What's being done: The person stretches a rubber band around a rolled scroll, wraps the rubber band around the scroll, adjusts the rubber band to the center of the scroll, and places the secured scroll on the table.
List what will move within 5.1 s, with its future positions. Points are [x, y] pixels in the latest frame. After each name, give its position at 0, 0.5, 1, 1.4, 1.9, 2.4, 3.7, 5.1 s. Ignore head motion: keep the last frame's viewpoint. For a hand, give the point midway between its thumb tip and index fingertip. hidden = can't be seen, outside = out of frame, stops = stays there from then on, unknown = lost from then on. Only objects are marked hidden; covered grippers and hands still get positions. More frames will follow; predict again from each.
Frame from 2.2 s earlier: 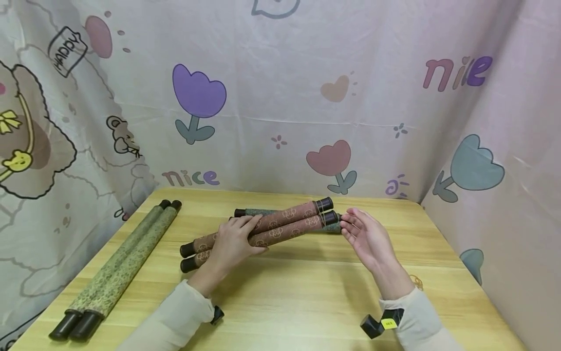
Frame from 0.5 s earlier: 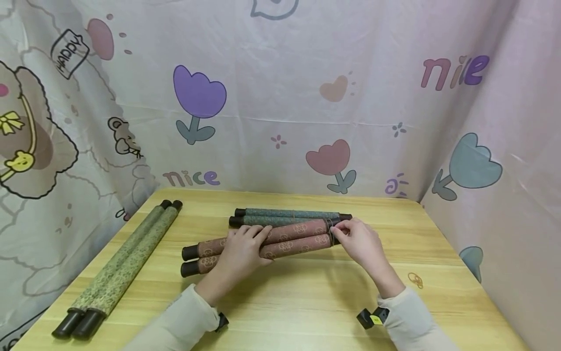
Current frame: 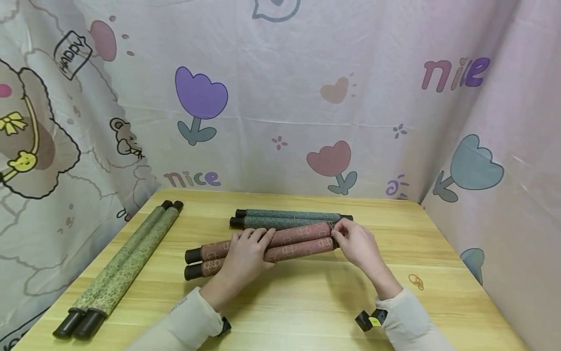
reddish-brown rolled scroll: [267, 248] [268, 252] [268, 242] [266, 228] [264, 231] [262, 239] [267, 246] [274, 254]
yellow rubber band: [332, 235] [333, 243] [326, 223] [320, 204] [319, 208] [322, 223] [323, 246] hidden
left hand: [270, 250] [273, 254] [270, 245] [261, 232] [261, 235] [261, 240] [267, 250] [273, 257]
right hand: [329, 234] [327, 234] [319, 234] [316, 227] [316, 225] [329, 225] [320, 250] [313, 259]

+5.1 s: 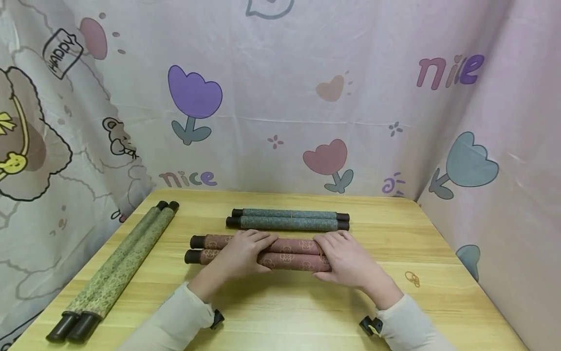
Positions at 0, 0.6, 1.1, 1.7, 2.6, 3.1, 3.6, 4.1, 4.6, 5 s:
reddish-brown rolled scroll: [270, 253] [271, 255] [270, 251] [287, 242] [296, 249] [293, 243] [291, 244] [291, 248] stops
left hand: [269, 256] [273, 258] [271, 254] [258, 245] [263, 248] [259, 244] [258, 247] stops
right hand: [309, 258] [304, 260] [310, 255] [326, 249] [317, 253] [336, 246] [332, 247] [323, 252] stops

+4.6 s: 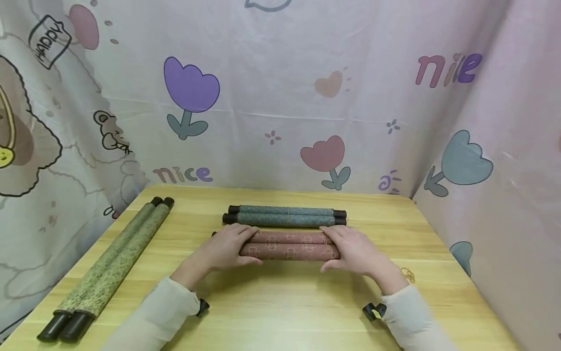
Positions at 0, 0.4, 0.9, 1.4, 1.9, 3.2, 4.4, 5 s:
reddish-brown rolled scroll: [288, 246] [288, 247] [289, 246] [293, 250] [292, 249] [294, 250] [298, 252] [303, 257]
left hand: [253, 248] [254, 248] [254, 249] [258, 251] [257, 251] [260, 251] [262, 254] [268, 258]
right hand: [317, 250] [320, 249] [316, 250] [308, 255] [317, 252] [310, 253] [310, 255] [300, 260]

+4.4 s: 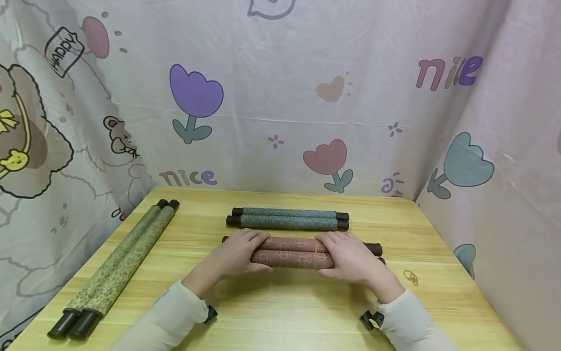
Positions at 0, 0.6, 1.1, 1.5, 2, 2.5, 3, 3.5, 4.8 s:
reddish-brown rolled scroll: [300, 253] [304, 258] [302, 254] [303, 257] [307, 262] [300, 253] [292, 252] [287, 253] [290, 237]
yellow rubber band: [316, 253] [313, 254] [312, 254] [311, 257] [308, 255] [306, 253] [296, 252] [292, 252] [291, 236]
left hand: [265, 254] [270, 258] [267, 256] [267, 257] [272, 262] [266, 255] [258, 254] [253, 254] [257, 236]
right hand: [311, 256] [301, 260] [306, 257] [304, 259] [296, 265] [313, 256] [330, 255] [335, 256] [330, 239]

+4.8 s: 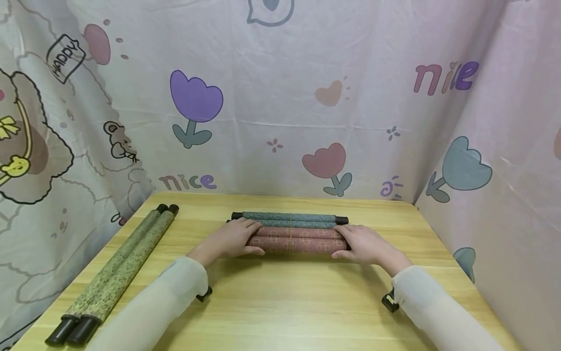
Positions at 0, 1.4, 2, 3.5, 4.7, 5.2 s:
right hand: [329, 242] [325, 245] [327, 243] [392, 278] [406, 285] [376, 266]

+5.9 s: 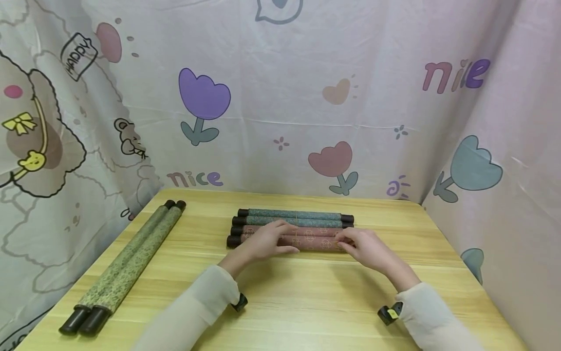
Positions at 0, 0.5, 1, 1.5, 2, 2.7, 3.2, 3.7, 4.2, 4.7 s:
yellow rubber band: [338, 244] [319, 239] [310, 241] [309, 238] [314, 236] [315, 239] [314, 235] [316, 240] [315, 243] [306, 250]
left hand: [293, 242] [309, 244] [306, 247] [301, 248] [298, 248] [296, 257] [295, 245] [296, 249] [306, 251] [302, 250]
right hand: [332, 246] [314, 242] [304, 243] [308, 240] [320, 234] [323, 233] [325, 239] [327, 236] [316, 242] [314, 241]

